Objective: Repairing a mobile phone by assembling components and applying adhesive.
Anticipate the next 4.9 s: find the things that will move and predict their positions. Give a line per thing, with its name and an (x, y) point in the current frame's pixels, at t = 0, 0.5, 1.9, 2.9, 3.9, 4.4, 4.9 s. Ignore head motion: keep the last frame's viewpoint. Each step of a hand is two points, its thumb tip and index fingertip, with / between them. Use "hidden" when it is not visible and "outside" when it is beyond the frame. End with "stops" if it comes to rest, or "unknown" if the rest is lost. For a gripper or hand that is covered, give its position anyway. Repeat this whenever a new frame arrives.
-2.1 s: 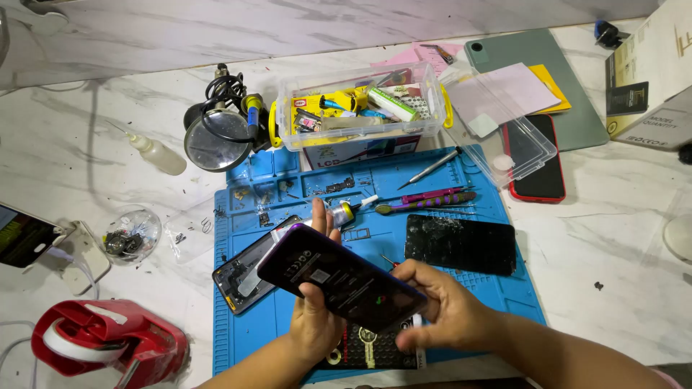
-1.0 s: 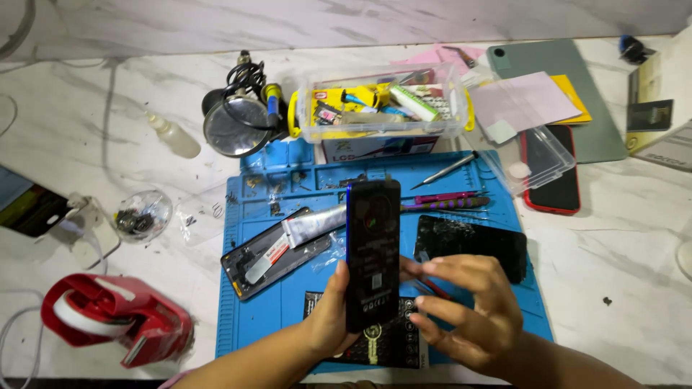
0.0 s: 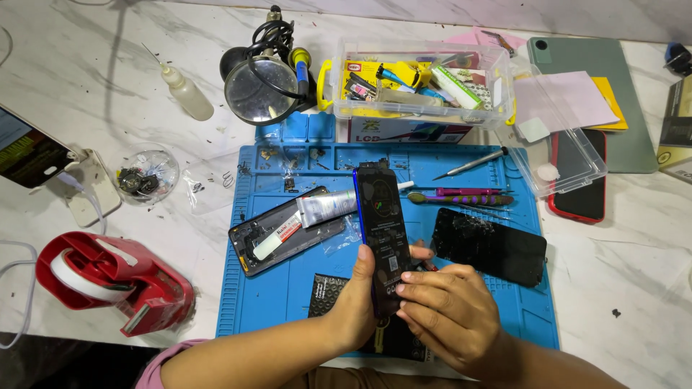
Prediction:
blue-purple phone with printed screen protector: (382, 240) (384, 243) (437, 273) (431, 263) (404, 245) (401, 242) (397, 242)
left hand: (358, 249)/(425, 259) (360, 256)/(425, 261) (407, 287)/(423, 281) (398, 276)/(418, 269) (391, 263)/(404, 202) (403, 270)/(391, 193) (402, 275)/(394, 200)
right hand: (402, 313)/(400, 308) (403, 317)/(400, 313) (404, 328)/(393, 323) (404, 330)/(395, 319) (433, 322)/(430, 309) (435, 316)/(434, 305) (436, 313)/(434, 304)

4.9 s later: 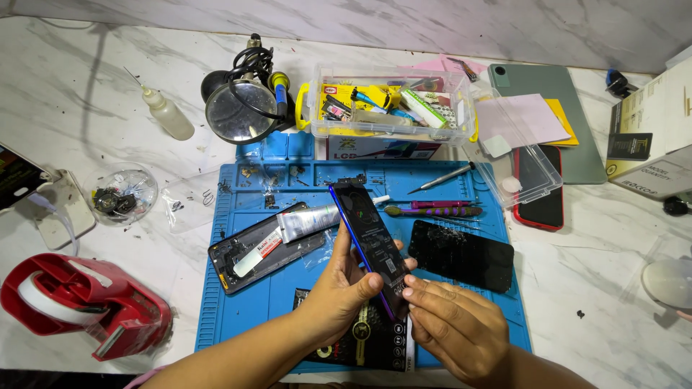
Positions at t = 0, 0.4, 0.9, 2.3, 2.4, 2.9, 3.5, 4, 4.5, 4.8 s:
blue-purple phone with printed screen protector: (372, 251) (371, 248) (365, 252) (369, 258) (370, 260) (365, 262) (361, 260) (360, 262) (362, 252) (372, 248)
left hand: (376, 280)/(369, 211) (376, 280)/(361, 207) (370, 278)/(361, 219) (372, 283)/(357, 226) (371, 284)/(360, 231) (373, 290)/(360, 235) (372, 292)/(357, 237) (374, 295)/(361, 242) (371, 290)/(364, 233) (394, 298)/(378, 248)
right hand: (410, 318)/(409, 308) (423, 326)/(405, 311) (410, 309)/(407, 294) (420, 312)/(423, 306) (421, 312)/(422, 308) (422, 316)/(420, 311) (424, 317)/(425, 315) (430, 330)/(421, 320) (427, 329)/(413, 317) (413, 335)/(398, 332)

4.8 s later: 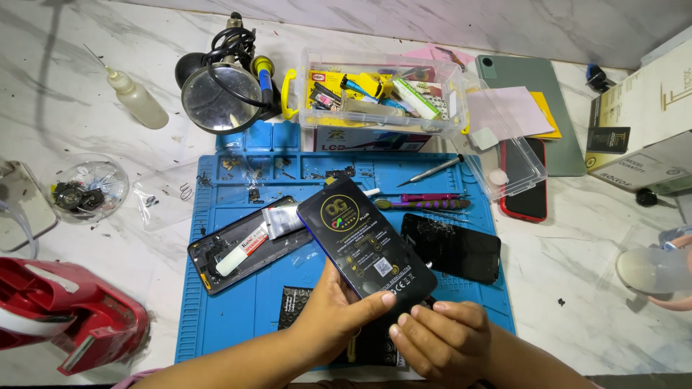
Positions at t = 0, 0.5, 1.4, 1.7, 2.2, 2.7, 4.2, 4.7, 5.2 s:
blue-purple phone with printed screen protector: (365, 246) (381, 253) (397, 265) (399, 268) (399, 271) (394, 265) (399, 270) (398, 281) (367, 253)
left hand: (389, 298)/(370, 246) (394, 291)/(402, 282) (396, 309)/(408, 293) (397, 317)/(405, 293) (405, 324)/(417, 294) (395, 317)/(399, 306) (397, 328)/(406, 312) (417, 336)/(426, 281) (381, 306)/(406, 248)
right hand: (411, 336)/(394, 333) (423, 342)/(395, 332) (455, 336)/(459, 328) (468, 344)/(473, 340) (471, 350)/(475, 347) (483, 337)/(476, 338) (485, 356)/(474, 350) (473, 366)/(465, 351) (443, 316)/(434, 325)

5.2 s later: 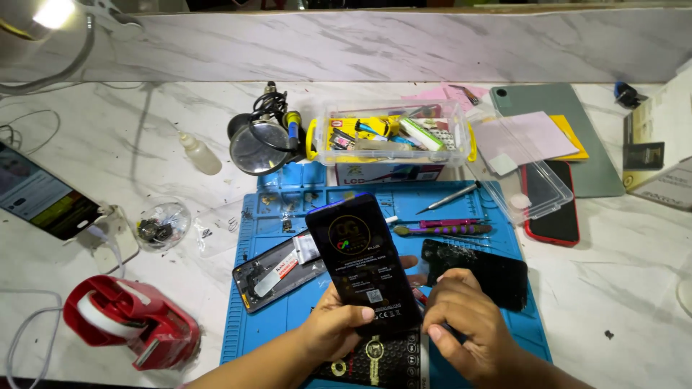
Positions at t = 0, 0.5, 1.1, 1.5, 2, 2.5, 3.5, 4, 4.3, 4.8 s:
blue-purple phone with printed screen protector: (364, 267) (401, 304) (399, 323) (403, 328) (405, 334) (404, 339) (408, 354) (404, 351) stops
left hand: (374, 312)/(403, 264) (390, 339)/(419, 314) (392, 353)/(429, 301) (371, 349)/(429, 319) (374, 357)/(430, 325) (373, 366)/(433, 326) (377, 383)/(432, 337) (372, 382)/(428, 335) (370, 377)/(432, 327) (369, 376)/(431, 328)
right hand: (434, 324)/(430, 336) (435, 307)/(446, 280) (425, 318)/(432, 299) (443, 328)/(432, 327) (442, 336)/(437, 325) (439, 342)/(440, 329) (455, 358)/(454, 353) (450, 356)/(448, 349) (451, 342)/(446, 338) (448, 339)/(444, 339)

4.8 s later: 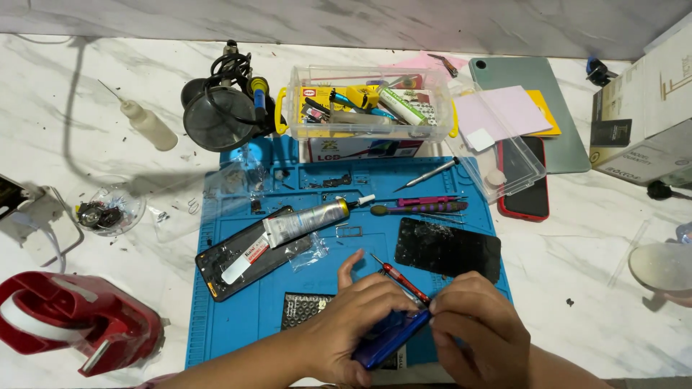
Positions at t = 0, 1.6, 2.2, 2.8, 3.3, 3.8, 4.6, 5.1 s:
blue-purple phone with printed screen protector: (390, 336) (333, 269) (331, 275) (329, 279) (326, 279) (336, 289) (394, 292) (404, 313)
left hand: (360, 376)/(418, 312) (277, 219)/(352, 226) (278, 225)/(346, 225) (265, 235)/(349, 239) (259, 238)/(349, 239) (248, 338)/(340, 250) (343, 274)/(345, 265) (375, 327)/(380, 300)
right hand: (437, 325)/(432, 324) outside (382, 338)/(380, 315) (385, 341)/(380, 324) (385, 335)/(381, 320) (391, 300)/(394, 279) (408, 301)/(417, 270) (404, 321)/(443, 303)

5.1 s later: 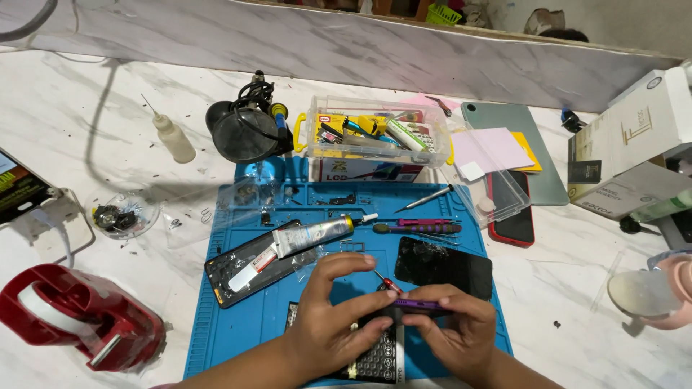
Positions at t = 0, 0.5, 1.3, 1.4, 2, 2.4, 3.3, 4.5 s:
blue-purple phone with printed screen protector: (411, 308) (402, 303) (406, 316) (407, 317) (405, 325) (398, 331) (399, 303) (396, 337)
left hand: (387, 317)/(391, 292) (376, 313)/(388, 298) (389, 332)/(395, 322) (389, 333)/(397, 324) (387, 337)/(399, 335) (392, 346)/(397, 351) (368, 311)/(385, 303) outside
right hand: (409, 321)/(445, 301) (403, 314)/(424, 299) (424, 327)/(429, 320) (424, 326)/(428, 322) (425, 336)/(430, 326) (424, 346)/(430, 334) (506, 284)/(503, 273) (406, 299)/(395, 287)

